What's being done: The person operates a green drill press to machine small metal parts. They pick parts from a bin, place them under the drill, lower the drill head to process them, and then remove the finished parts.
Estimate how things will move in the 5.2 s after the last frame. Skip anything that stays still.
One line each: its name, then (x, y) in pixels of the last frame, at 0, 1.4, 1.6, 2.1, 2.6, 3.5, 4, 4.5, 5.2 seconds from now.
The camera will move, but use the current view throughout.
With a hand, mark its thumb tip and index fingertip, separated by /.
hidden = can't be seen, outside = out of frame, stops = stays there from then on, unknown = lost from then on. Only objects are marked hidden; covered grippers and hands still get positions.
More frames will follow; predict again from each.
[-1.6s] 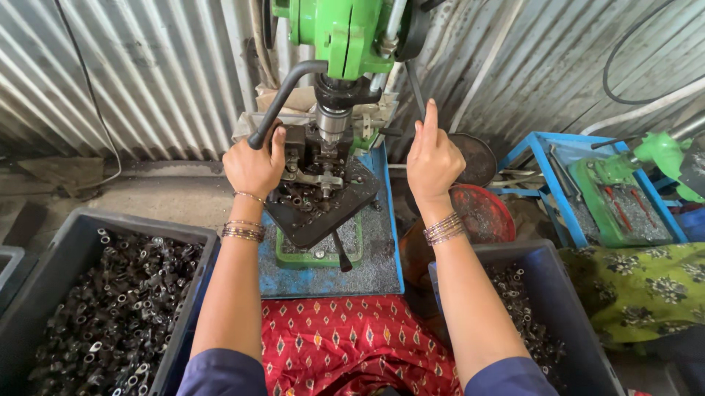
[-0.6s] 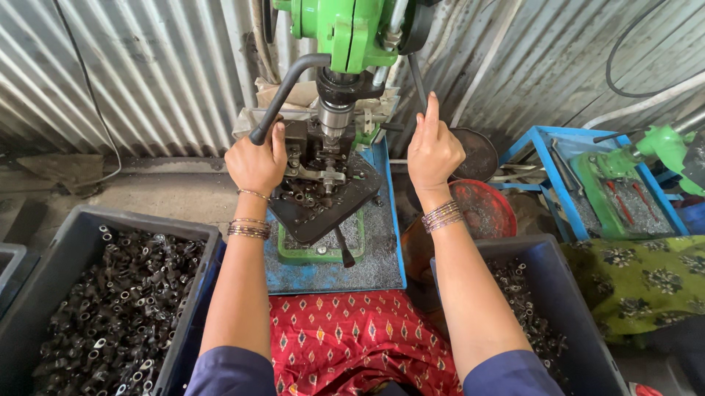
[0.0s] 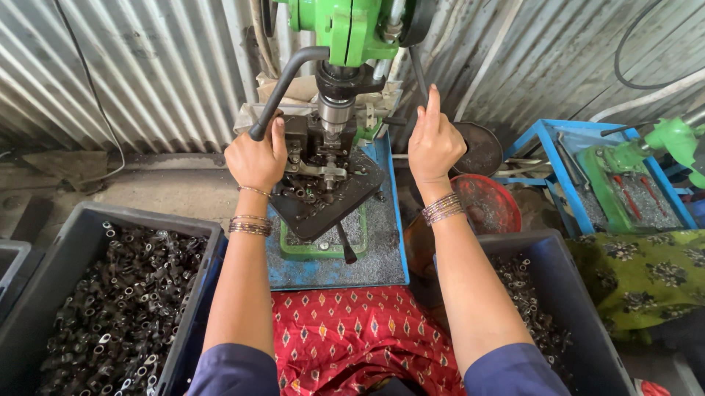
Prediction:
metal fixture clamp lever: (310, 171) (311, 170) (311, 170) (304, 170) (275, 167) stops
small dark metal part: hidden hidden hidden hidden hidden hidden (311, 197) (323, 152) (325, 156)
left hand: (280, 118)/(279, 112) (281, 119)/(281, 113) (281, 119)/(280, 115) (283, 138)/(258, 128) (320, 143)/(313, 138) (340, 215)/(330, 195) (337, 209)/(328, 194) (312, 141)/(312, 133) (303, 158)/(301, 142)

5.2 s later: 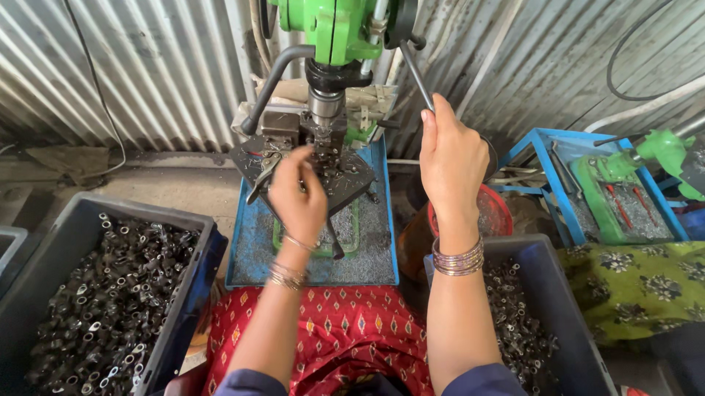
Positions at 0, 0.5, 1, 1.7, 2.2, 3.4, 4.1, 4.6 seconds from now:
metal fixture clamp lever: (270, 171) (301, 169) (304, 170) stops
left hand: (304, 161)/(303, 146) (281, 121)/(265, 106) (280, 118)/(278, 117) (280, 119)/(276, 118) (278, 120)/(274, 117) (277, 120)/(275, 113) (278, 119)/(277, 115) (281, 119)/(277, 123)
right hand: (427, 112)/(434, 97) (431, 118)/(439, 102) (419, 116)/(431, 99) (421, 115)/(432, 97) (419, 113)/(429, 95) (417, 111)/(428, 93) (419, 110)/(430, 94) (416, 101)/(430, 81)

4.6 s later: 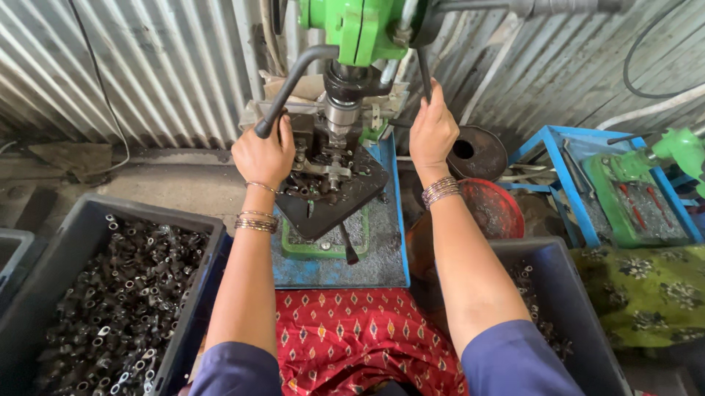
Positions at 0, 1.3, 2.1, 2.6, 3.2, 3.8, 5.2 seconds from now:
drill press feed lever: (425, 75) (417, 54) (413, 55) (415, 54) (417, 57) (419, 59) (426, 81)
metal fixture clamp lever: (313, 168) (276, 165) (276, 165) (276, 165) (276, 165) (276, 165) (308, 167)
small dark metal part: hidden hidden (319, 174) (331, 156) (329, 148) (328, 145) (332, 156)
left hand: (286, 115)/(281, 119) (341, 156)/(335, 151) (330, 190)/(330, 177) (321, 140)/(335, 144) (316, 132)/(315, 136) (320, 130)/(320, 132) (285, 109)/(275, 122)
right hand: (424, 97)/(438, 76) (432, 106)/(434, 66) (427, 106)/(429, 66) (428, 107)/(430, 66) (429, 110)/(432, 69) (432, 109)/(434, 69) (425, 111)/(438, 116)

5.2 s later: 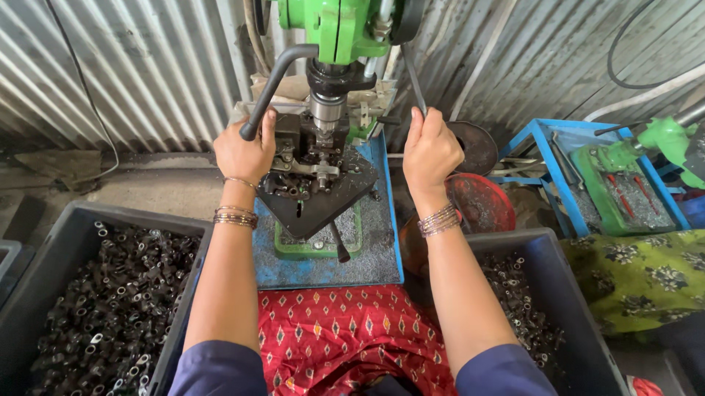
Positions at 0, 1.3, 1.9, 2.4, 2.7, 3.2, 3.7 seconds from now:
right hand: (414, 108)/(427, 114) (411, 104)/(424, 108) (410, 104)/(422, 107) (410, 104)/(421, 106) (408, 103)/(420, 104) (408, 102)/(419, 103) (398, 96)/(418, 83)

